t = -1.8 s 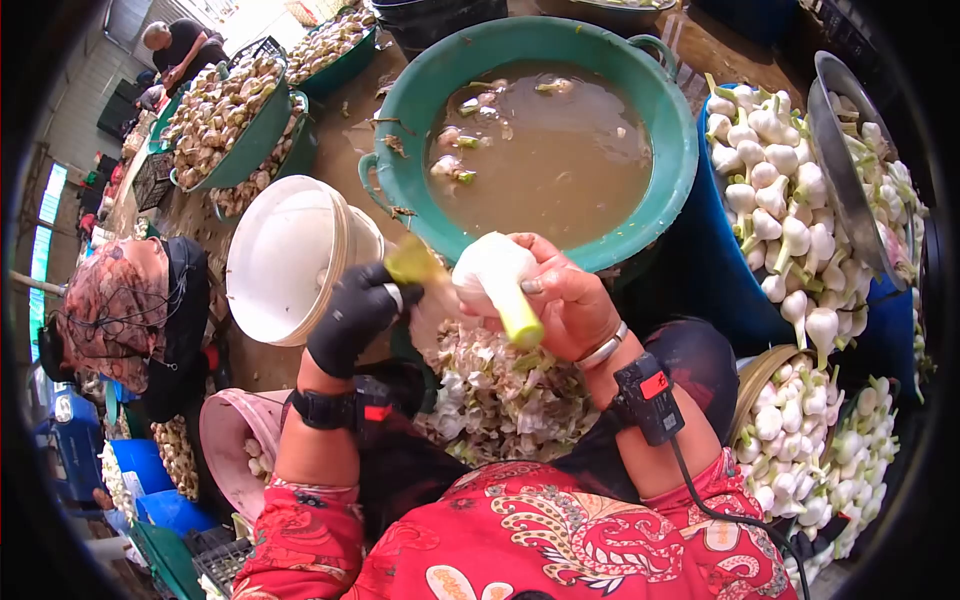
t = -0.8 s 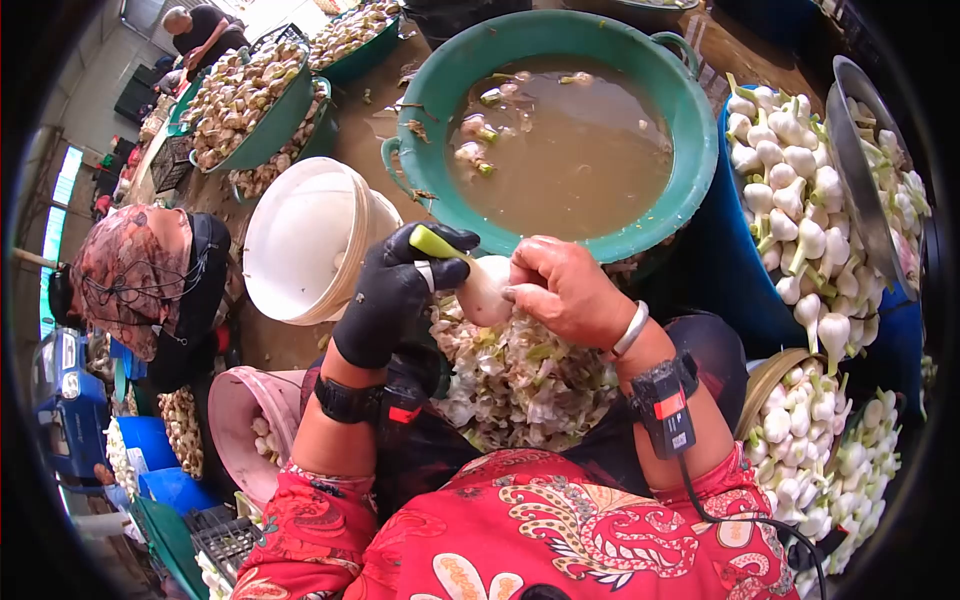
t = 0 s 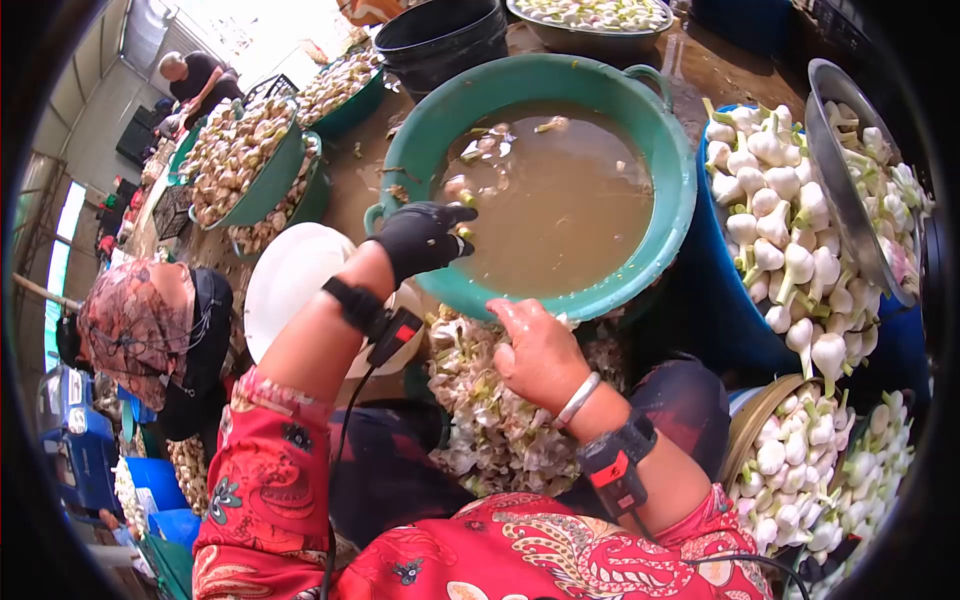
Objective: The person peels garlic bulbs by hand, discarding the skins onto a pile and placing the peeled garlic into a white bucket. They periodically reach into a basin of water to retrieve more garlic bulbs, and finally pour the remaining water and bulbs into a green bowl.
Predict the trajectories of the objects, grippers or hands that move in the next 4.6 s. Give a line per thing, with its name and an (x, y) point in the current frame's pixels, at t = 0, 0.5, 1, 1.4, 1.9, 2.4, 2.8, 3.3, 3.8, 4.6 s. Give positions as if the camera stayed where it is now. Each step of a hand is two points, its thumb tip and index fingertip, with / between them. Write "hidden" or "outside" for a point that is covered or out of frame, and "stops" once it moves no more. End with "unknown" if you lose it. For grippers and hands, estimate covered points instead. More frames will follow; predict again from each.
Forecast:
garlic bulb with green stem: (459, 217) (469, 210) (475, 313) (480, 317) (493, 345) (483, 347) (494, 360) (487, 325) (492, 320) (439, 302)
left hand: (463, 249)/(465, 221) (451, 237)/(457, 237) (437, 300)/(453, 278) (449, 307)/(463, 294) (465, 332)/(473, 314) (461, 335)/(470, 306) (469, 345)/(476, 320) (451, 328)/(458, 308) (474, 344)/(475, 323) (431, 306)/(443, 290)
right hand: (505, 347)/(496, 317) (519, 322)/(518, 274) (478, 344)/(484, 278) (469, 344)/(493, 292) (507, 304)/(482, 323) (493, 311)/(490, 307) (495, 314)/(487, 319) (488, 368)/(496, 301) (484, 340)/(495, 300) (484, 389)/(480, 387)

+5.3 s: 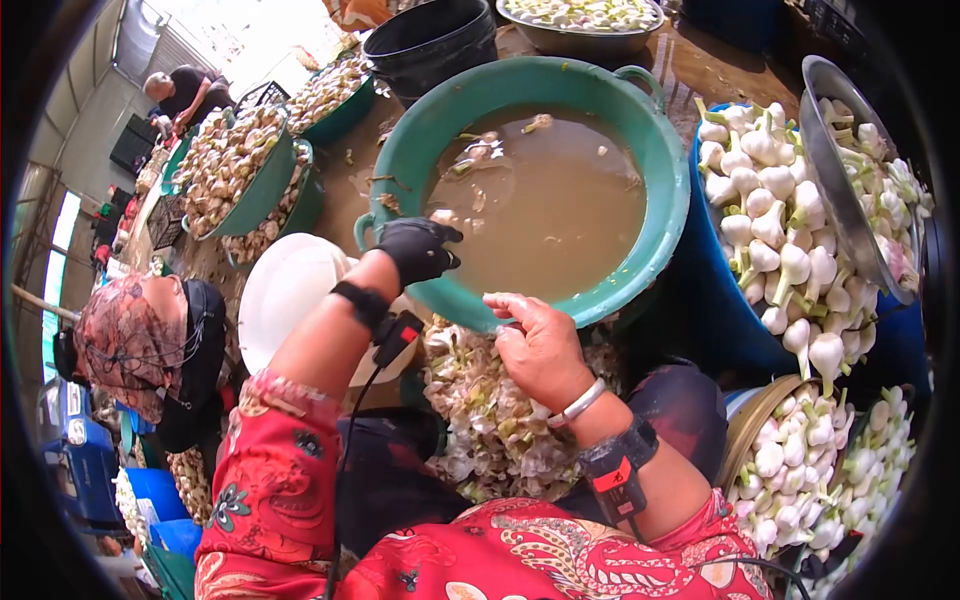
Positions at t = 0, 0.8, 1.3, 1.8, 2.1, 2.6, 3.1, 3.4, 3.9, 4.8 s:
garlic bulb with green stem: (444, 220) (487, 317) (482, 320) (479, 369) (488, 349) (451, 335) (340, 292) hidden hidden hidden
garlic bulb with green stem: hidden hidden hidden hidden hidden (472, 162) (472, 162) (472, 162) (484, 160) (484, 212)
left hand: (452, 264)/(451, 241) (430, 332)/(446, 299) (440, 320)/(455, 305) (446, 336)/(455, 313) (436, 344)/(450, 314) (434, 336)/(435, 313) (308, 296)/(309, 282) (352, 214)/(352, 203) (477, 171)/(466, 176) (473, 250)/(477, 237)
right hand: (501, 329)/(490, 310) (479, 351)/(480, 287) (464, 353)/(486, 290) (477, 339)/(460, 369) (497, 321)/(468, 338) (477, 331)/(466, 312) (496, 399)/(489, 374) (497, 337)/(492, 320) (535, 287)/(534, 266) (527, 296)/(526, 281)

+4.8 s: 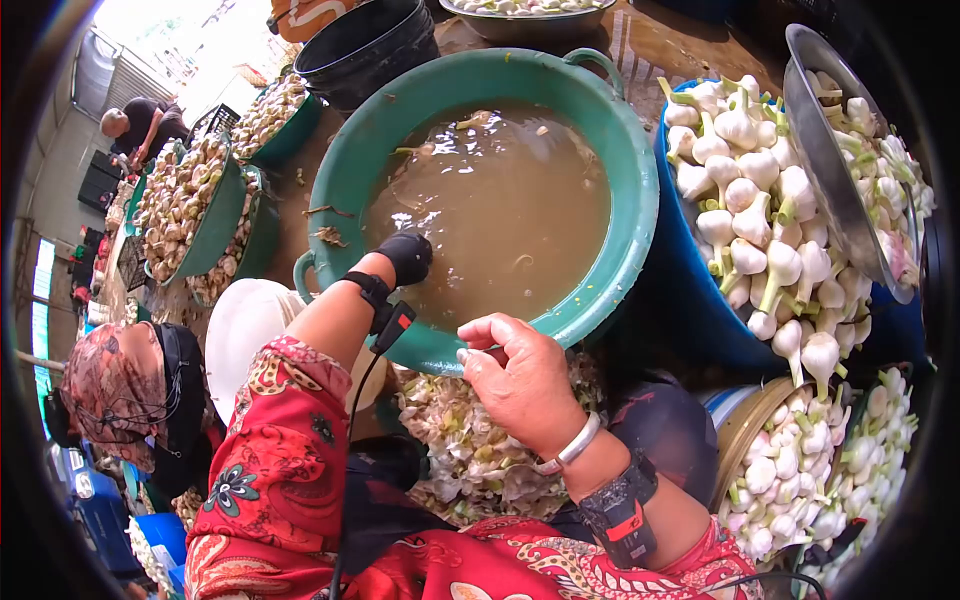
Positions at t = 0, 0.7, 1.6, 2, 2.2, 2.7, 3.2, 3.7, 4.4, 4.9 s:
garlic bulb with green stem: (419, 247) (415, 373) (436, 429) (423, 417) (420, 408) (342, 369) hidden hidden hidden hidden
garlic bulb with green stem: hidden (397, 176) (397, 176) (397, 176) (397, 176) (397, 176) (397, 176) (420, 159) (439, 356) (425, 381)
left hand: (423, 277)/(427, 261) (373, 367)/(394, 340) (408, 395)/(412, 355) (396, 409)/(403, 373) (396, 394)/(402, 372) (319, 373)/(324, 345) (226, 372)/(225, 338) (413, 191)/(412, 182) (402, 374)/(415, 365) (385, 371)/(407, 365)
right hand: (468, 354)/(466, 335) (413, 397)/(419, 331) (426, 392)/(411, 409) (419, 385)/(402, 373) (427, 389)/(417, 381) (437, 423)/(416, 394) (443, 401)/(422, 389) (477, 350)/(468, 337) (436, 385)/(434, 326) (415, 398)/(422, 354)

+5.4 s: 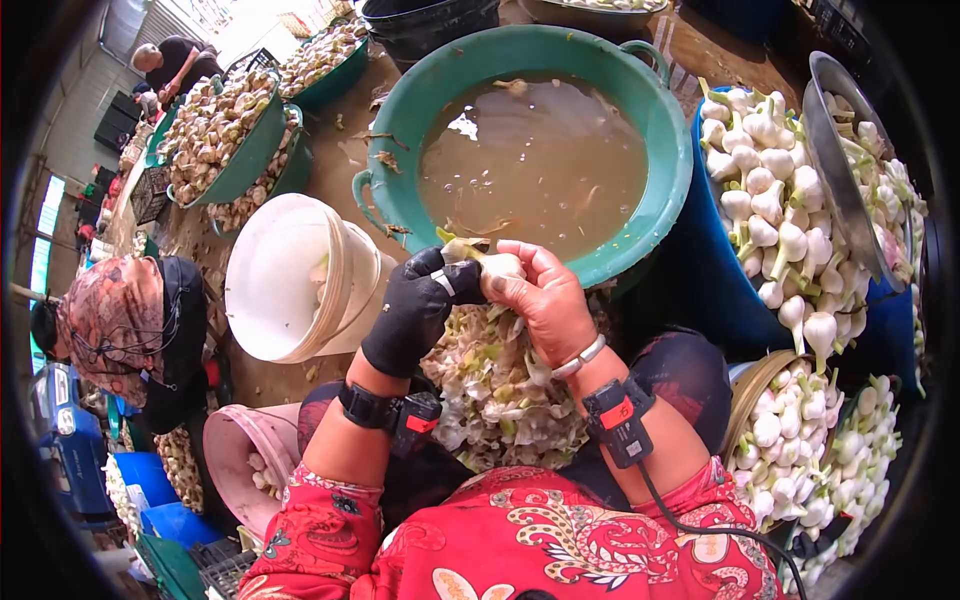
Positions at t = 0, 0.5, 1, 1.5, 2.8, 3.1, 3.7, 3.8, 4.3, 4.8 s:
garlic bulb with green stem: (501, 273) (483, 324) (488, 295) (479, 278) (479, 279) (351, 232) hidden hidden hidden hidden
garlic bulb with short stem: (516, 87) (516, 87) (516, 87) (516, 87) (516, 87) (516, 87) (516, 87) (516, 87) (534, 101) (513, 231)
left hand: (464, 264)/(479, 254) (471, 292)/(483, 266) (467, 273)/(478, 259) (446, 271)/(461, 252) (456, 259)/(464, 258) (315, 231)/(328, 221) (501, 97)/(484, 81) (508, 91)/(487, 78) (512, 101)/(517, 103) (475, 221)/(491, 207)
right hand: (496, 277)/(499, 246) (490, 293)/(465, 311) (498, 277)/(497, 269) (517, 291)/(511, 284) (502, 306)/(511, 301) (512, 354)/(518, 350) (599, 159)/(589, 163) (600, 163)/(589, 165) (577, 144)/(579, 124) (495, 263)/(505, 198)

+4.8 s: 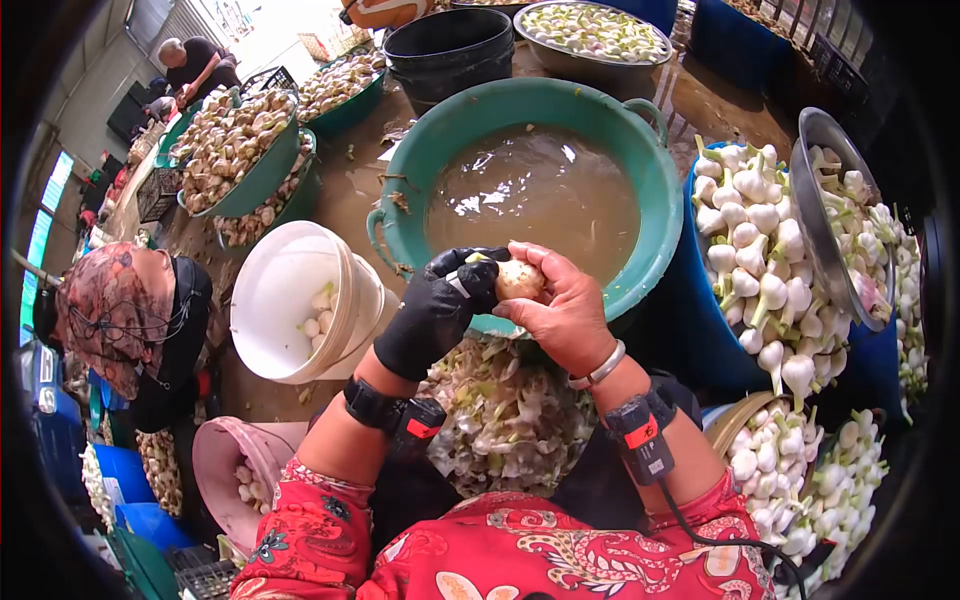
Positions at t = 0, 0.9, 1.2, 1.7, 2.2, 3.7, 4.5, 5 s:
large green plastic basin: (531, 204) (531, 204) (531, 204) (531, 204) (531, 204) (540, 188) (536, 169) (546, 161)
garlic bulb with short stem: (518, 282) (480, 361) (493, 332) (459, 310) (385, 272) hidden hidden hidden
left hand: (485, 271)/(499, 259) (467, 329)/(478, 305) (470, 323)/(480, 306) (446, 313)/(453, 294) (376, 278)/(381, 259) (487, 204)/(497, 229) (446, 198)/(453, 201) (470, 169)/(474, 146)
right hand: (500, 308)/(512, 252) (490, 327)/(469, 348) (501, 304)/(491, 308) (495, 403)/(501, 391) (478, 360)/(488, 364) (660, 243)/(651, 237) (647, 204)/(644, 210) (667, 188)/(663, 194)

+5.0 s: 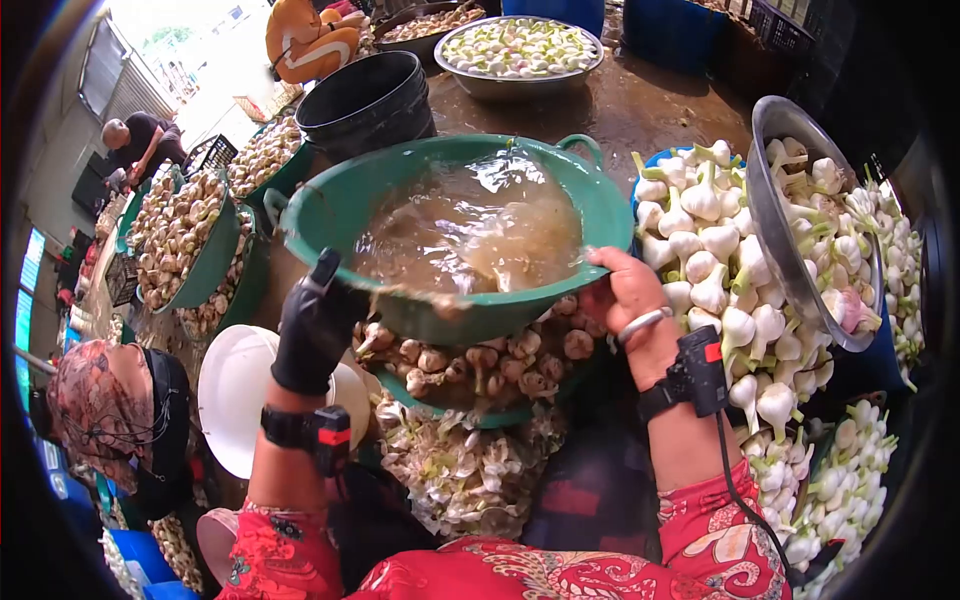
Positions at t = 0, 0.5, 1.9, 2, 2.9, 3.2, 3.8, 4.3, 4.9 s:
large green plastic basin: (458, 232) (485, 225) (679, 123) (678, 127) (473, 125) (395, 100) (321, 104) stops
garlic bulb with brownish skin: hidden hidden hidden hidden hidden hidden hidden (425, 359) (424, 412)
left hand: (354, 288)/(354, 260) (376, 240)/(383, 230) (782, 168)/(763, 163) (784, 174)/(765, 170) (422, 203)/(415, 218) (254, 267)/(278, 246) (306, 324)/(316, 314) (414, 385)/(420, 373) (387, 403)/(403, 381)
right hand: (591, 250)/(588, 255) (611, 276)/(608, 280) (608, 280)/(606, 285) (610, 282)/(605, 288) (564, 294)/(551, 283) (498, 207)/(502, 207) (366, 103)/(370, 109) (468, 350)/(464, 349) (417, 444)/(419, 376)

